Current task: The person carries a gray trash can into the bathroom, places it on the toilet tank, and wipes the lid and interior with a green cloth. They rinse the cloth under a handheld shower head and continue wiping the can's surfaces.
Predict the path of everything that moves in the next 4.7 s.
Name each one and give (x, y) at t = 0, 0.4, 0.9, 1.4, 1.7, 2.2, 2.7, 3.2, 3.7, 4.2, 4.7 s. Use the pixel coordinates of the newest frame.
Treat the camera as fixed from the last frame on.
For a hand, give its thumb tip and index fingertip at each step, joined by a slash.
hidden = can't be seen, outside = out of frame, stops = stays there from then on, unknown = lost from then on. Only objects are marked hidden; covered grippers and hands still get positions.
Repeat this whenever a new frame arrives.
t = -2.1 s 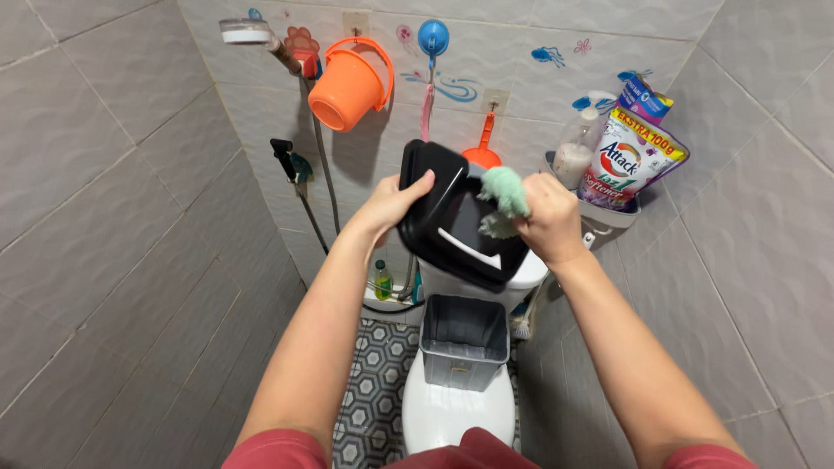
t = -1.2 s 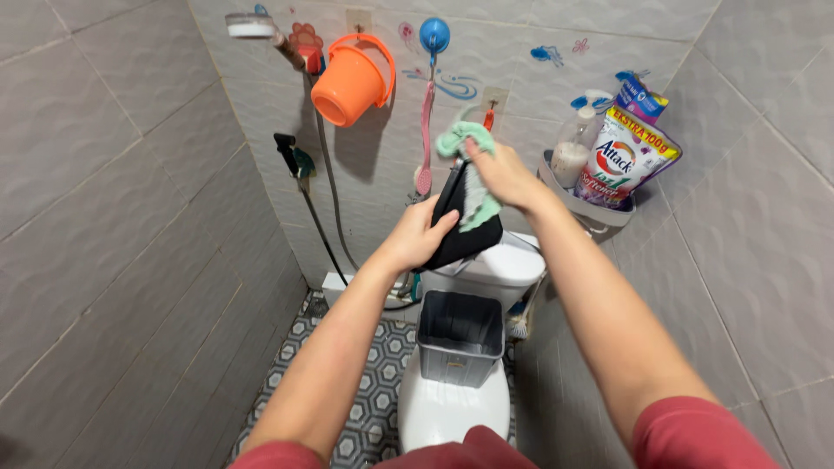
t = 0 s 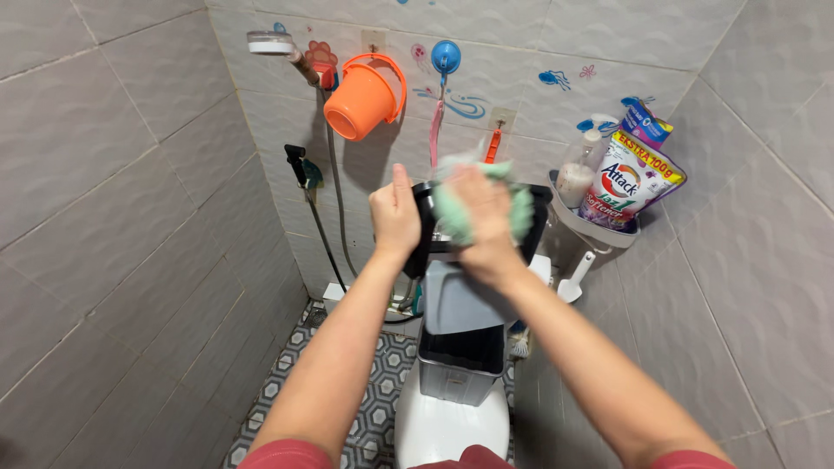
black and gray swing lid: (469, 250) (455, 234) (433, 254) (421, 250) (461, 228) (472, 216) (472, 228) (477, 226) (471, 222) (472, 217) (482, 196)
green cloth: (480, 202) (516, 176) (448, 182) (464, 228) (539, 175) (553, 160) (549, 180) (555, 182) (547, 177) (535, 153) (480, 189)
left hand: (398, 165)/(408, 201) (344, 170)/(379, 193) (434, 180)/(419, 165) (378, 160)/(383, 196) (363, 156)/(389, 195) (458, 198)/(436, 180) (467, 221)/(467, 214) (464, 231)/(445, 206) (480, 245)/(449, 199) (466, 227)/(442, 189) (475, 240)/(470, 204)
right hand: (460, 240)/(459, 181) (526, 168)/(517, 158) (465, 170)/(457, 162) (473, 228)/(459, 185) (536, 169)/(522, 172) (546, 154)/(515, 174) (544, 172)/(522, 185) (545, 174)/(525, 183) (539, 171)/(521, 172) (506, 188)/(513, 151) (445, 234)/(427, 184)

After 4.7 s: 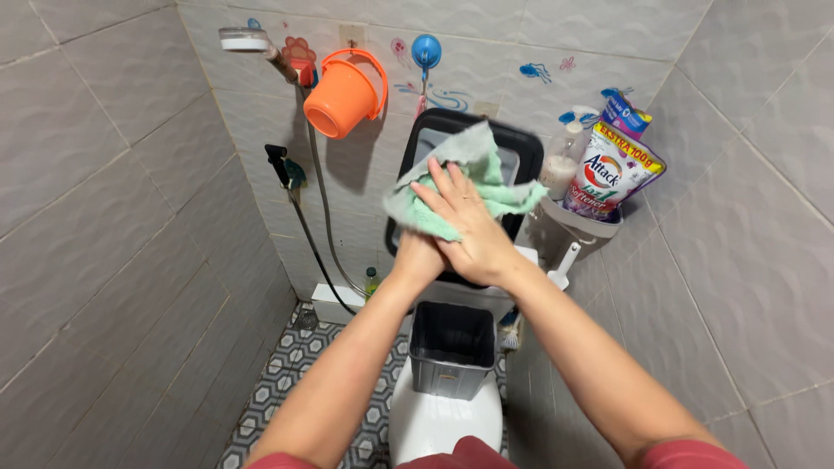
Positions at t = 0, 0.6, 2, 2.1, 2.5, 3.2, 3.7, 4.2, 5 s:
black and gray swing lid: (465, 193) (468, 221) (432, 203) (436, 211) (426, 217) (443, 245) (452, 220) (439, 255) (432, 220)
green cloth: (463, 185) (547, 198) (484, 171) (451, 174) (449, 183) (444, 176) (494, 196) (453, 218) (458, 166)
left hand: (460, 237)/(454, 201) (454, 242)/(455, 195) (410, 192)/(422, 175) (407, 191)/(422, 174) (394, 192)/(416, 180) (448, 205)/(462, 201) (448, 212)/(461, 211) (447, 242)/(455, 233) (428, 211)/(439, 204)
right hand: (429, 232)/(409, 181) (522, 140)/(501, 147) (480, 162)/(476, 175) (459, 190)/(450, 192) (446, 189)/(438, 181) (424, 186)/(422, 153) (478, 167)/(465, 181) (449, 175)/(433, 173) (475, 185)/(458, 175)

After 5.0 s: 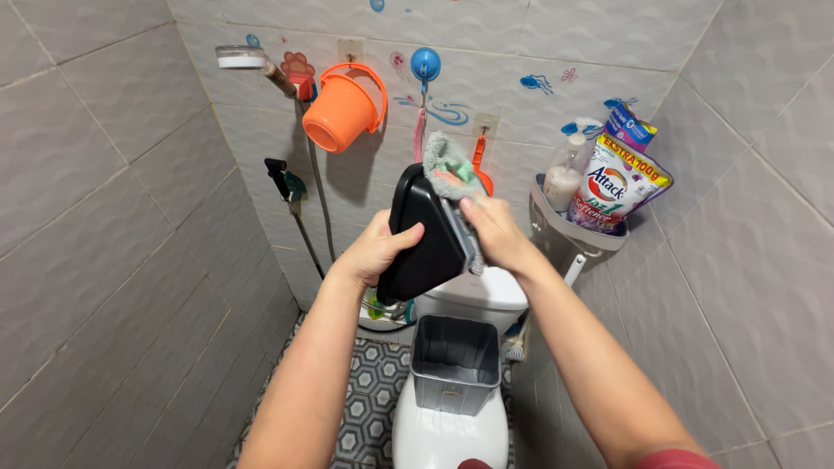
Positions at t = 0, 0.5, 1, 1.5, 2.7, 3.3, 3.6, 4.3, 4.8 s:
black and gray swing lid: (427, 237) (438, 235) (458, 229) (438, 260) (403, 231) (389, 213) (412, 192) (425, 211) (452, 236)
green cloth: (453, 180) (447, 166) (556, 267) (478, 226) (488, 277) (427, 309) (479, 259) (478, 254) (509, 236)
left hand: (423, 228)/(435, 220) (434, 228)/(444, 218) (381, 218)/(399, 200) (419, 170)/(365, 182) (463, 262)/(454, 204) (404, 189)/(388, 158) (356, 172)/(356, 147) (377, 230)/(375, 174) (409, 220)/(392, 180)
right hand: (471, 200)/(454, 188) (467, 200)/(448, 173) (545, 167)/(516, 181) (474, 225)/(479, 222) (460, 143)/(492, 115) (446, 270)/(460, 233) (485, 240)/(482, 223) (468, 224)/(469, 212) (493, 196)/(503, 209)

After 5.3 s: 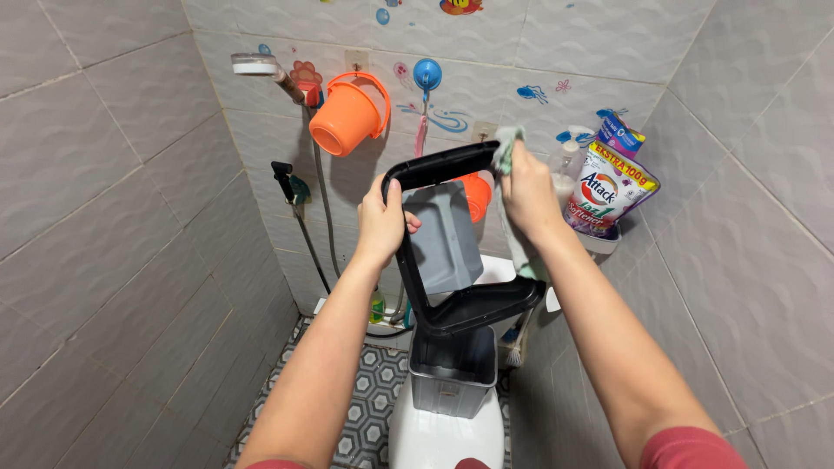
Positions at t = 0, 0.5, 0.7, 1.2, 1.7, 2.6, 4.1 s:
black and gray swing lid: (459, 238) (453, 250) (455, 223) (461, 188) (458, 169) (428, 130) (470, 119)
green cloth: (517, 202) (449, 185) (478, 173) (505, 192) (511, 168) (475, 195) (494, 173)
left hand: (394, 179)/(406, 178) (426, 151)/(431, 166) (404, 129)/(419, 143) (371, 123)/(395, 130) (384, 167)/(416, 165) (386, 139)/(408, 138) (406, 137)/(435, 135)
right hand: (499, 167)/(506, 143) (453, 167)/(443, 127) (502, 154)/(489, 109) (519, 168)/(520, 154) (534, 156)/(527, 114) (472, 224)/(475, 203) (501, 191)/(492, 176)

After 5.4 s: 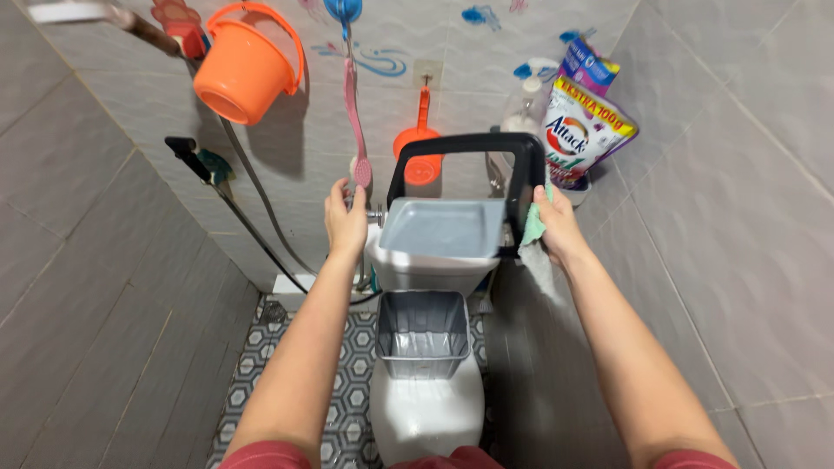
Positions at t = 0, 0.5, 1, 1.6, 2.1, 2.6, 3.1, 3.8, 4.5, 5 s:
black and gray swing lid: (459, 208) (430, 257) (438, 244) (440, 241) (429, 243) stops
green cloth: (537, 237) (486, 275) (482, 227) (494, 226) (359, 220) (357, 261) (356, 261) (277, 223) (274, 211) hidden
left hand: (359, 186)/(347, 180) (372, 238)/(392, 250) (394, 222)/(390, 224) (390, 221)/(387, 221) (354, 225)/(360, 221) (349, 252)/(350, 256) (354, 257)/(346, 255) (280, 215)/(254, 226) (253, 203)/(268, 204) (231, 197)/(252, 205)
right hand: (536, 190)/(523, 189) (485, 242)/(481, 243) (485, 224)/(483, 223) (502, 221)/(500, 218) (361, 206)/(361, 206) (352, 207)/(345, 201) (343, 206)/(345, 199) (290, 230)/(288, 222) (278, 196)/(284, 219) (276, 206)/(283, 225)

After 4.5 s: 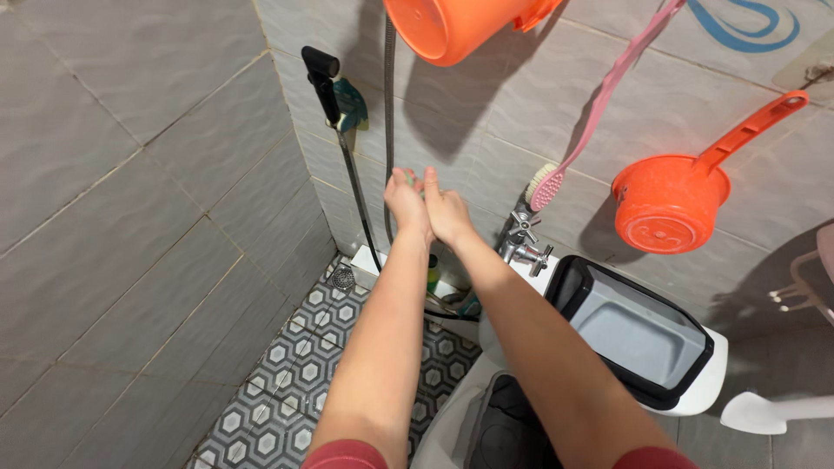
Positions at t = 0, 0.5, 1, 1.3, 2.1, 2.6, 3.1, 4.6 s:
green cloth: (417, 186) hidden hidden hidden (598, 280) (753, 415) hidden hidden
gray trash can: (521, 427) (521, 427) (521, 427) (521, 427) (539, 437) outside hidden hidden
left hand: (396, 167)/(413, 175) (376, 151)/(397, 172) (392, 126)/(413, 163) (394, 129)/(408, 163) (524, 415)/(499, 358) (501, 412)/(523, 360) unknown
right hand: (433, 170)/(423, 200) (426, 184)/(423, 210) (444, 154)/(422, 183) (433, 167)/(434, 202) (621, 278)/(595, 264) (773, 447)/(728, 413) unknown

